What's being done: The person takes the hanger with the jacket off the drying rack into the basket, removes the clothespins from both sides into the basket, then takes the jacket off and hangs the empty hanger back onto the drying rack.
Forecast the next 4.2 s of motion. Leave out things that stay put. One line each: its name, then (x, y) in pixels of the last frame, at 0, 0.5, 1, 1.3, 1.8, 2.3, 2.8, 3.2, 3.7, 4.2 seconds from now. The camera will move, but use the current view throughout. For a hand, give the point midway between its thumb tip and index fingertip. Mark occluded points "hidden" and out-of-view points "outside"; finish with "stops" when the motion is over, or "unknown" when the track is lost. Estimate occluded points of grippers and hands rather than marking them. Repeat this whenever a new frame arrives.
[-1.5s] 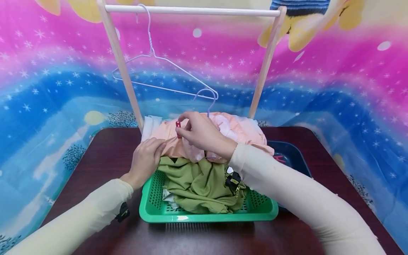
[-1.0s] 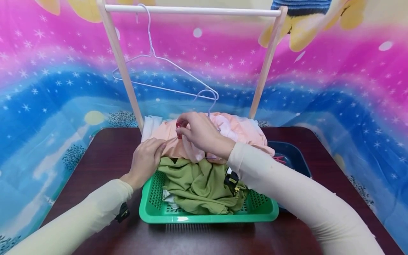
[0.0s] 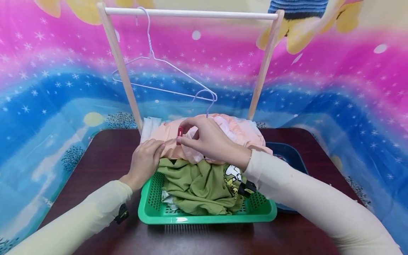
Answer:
red clothespin: (180, 135) (189, 141) (205, 143) (214, 143) (233, 140) (256, 138) (275, 144) (279, 152) (278, 160) (276, 166)
right hand: (179, 136) (189, 140) (205, 142) (214, 141) (236, 137) (261, 132) (282, 139) (286, 145) (284, 160) (283, 166)

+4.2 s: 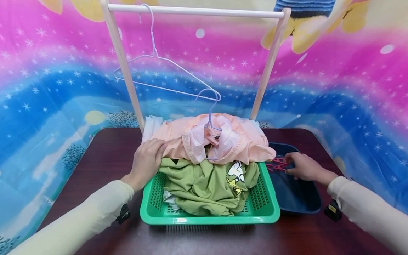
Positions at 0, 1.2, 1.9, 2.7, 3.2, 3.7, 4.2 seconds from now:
peach and light blue jacket: (209, 137) (209, 138) (209, 138) (208, 138) (208, 137) (210, 133) (211, 129)
lavender-blue wire hanger: (210, 127) (210, 127) (210, 127) (210, 127) (212, 125) (213, 117) (216, 113)
left hand: (168, 145) (168, 146) (168, 146) (170, 142) (172, 147) (172, 138) (174, 133)
right hand: (286, 167) (281, 167) (277, 150) (261, 146) (258, 143) (260, 124) (234, 117)

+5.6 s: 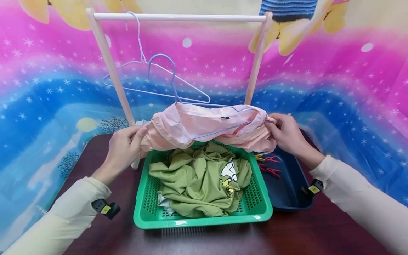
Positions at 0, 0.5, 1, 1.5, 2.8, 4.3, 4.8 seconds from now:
peach and light blue jacket: (205, 128) (206, 128) (203, 129) (202, 137) (204, 143) (205, 147) (205, 148)
lavender-blue wire hanger: (186, 112) (185, 112) (186, 111) (191, 116) (200, 126) (204, 130) (208, 130)
left hand: (145, 136) (144, 137) (146, 136) (153, 136) (162, 138) (170, 136) (159, 128)
right hand: (265, 122) (268, 119) (253, 129) (229, 159) (224, 180) (241, 144) (245, 146)

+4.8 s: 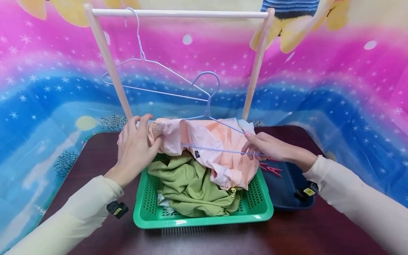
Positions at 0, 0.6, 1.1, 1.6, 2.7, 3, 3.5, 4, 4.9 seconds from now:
peach and light blue jacket: (206, 147) (205, 147) (202, 144) (203, 146) (200, 159) stops
lavender-blue wire hanger: (208, 129) (220, 128) (222, 131) (232, 122) (233, 116) (229, 119) (226, 118) (229, 115) (238, 94)
left hand: (159, 127) (140, 132) (134, 128) (150, 124) (193, 194) (194, 200) (191, 205) (192, 205) (195, 188)
right hand: (246, 145) (259, 145) (262, 148) (268, 142) (266, 138) (266, 139) (265, 139) (266, 137) (271, 119)

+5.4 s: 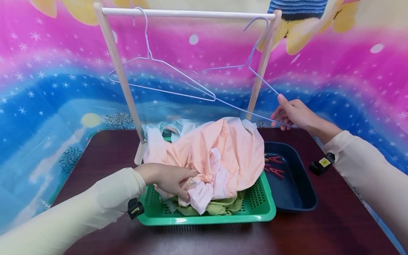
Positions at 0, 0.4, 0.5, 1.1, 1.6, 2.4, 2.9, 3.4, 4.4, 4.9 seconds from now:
lavender-blue wire hanger: (244, 84) (243, 73) (243, 72) (238, 66) (236, 65) (230, 72) stops
left hand: (198, 189) (199, 190) (199, 188) (199, 188) (198, 186) (197, 171) (190, 156) (178, 139) (183, 126) (181, 135)
right hand: (277, 108) (275, 100) (274, 99) (270, 93) (267, 90) (262, 95) (263, 97) (268, 107) (247, 124) (243, 133)

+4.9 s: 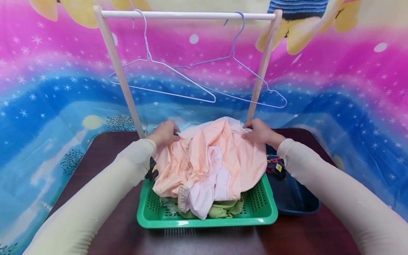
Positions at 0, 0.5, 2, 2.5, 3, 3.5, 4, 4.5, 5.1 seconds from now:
peach and light blue jacket: (208, 161) (209, 157) (203, 171) (204, 170) (204, 168) (203, 167) (203, 168) (204, 168) (202, 173)
left hand: (182, 137) (178, 121) (197, 183) (195, 188) unknown
right hand: (244, 134) (244, 122) (228, 193) (222, 191) (219, 187) (220, 191) (219, 191) (219, 188) (226, 142)

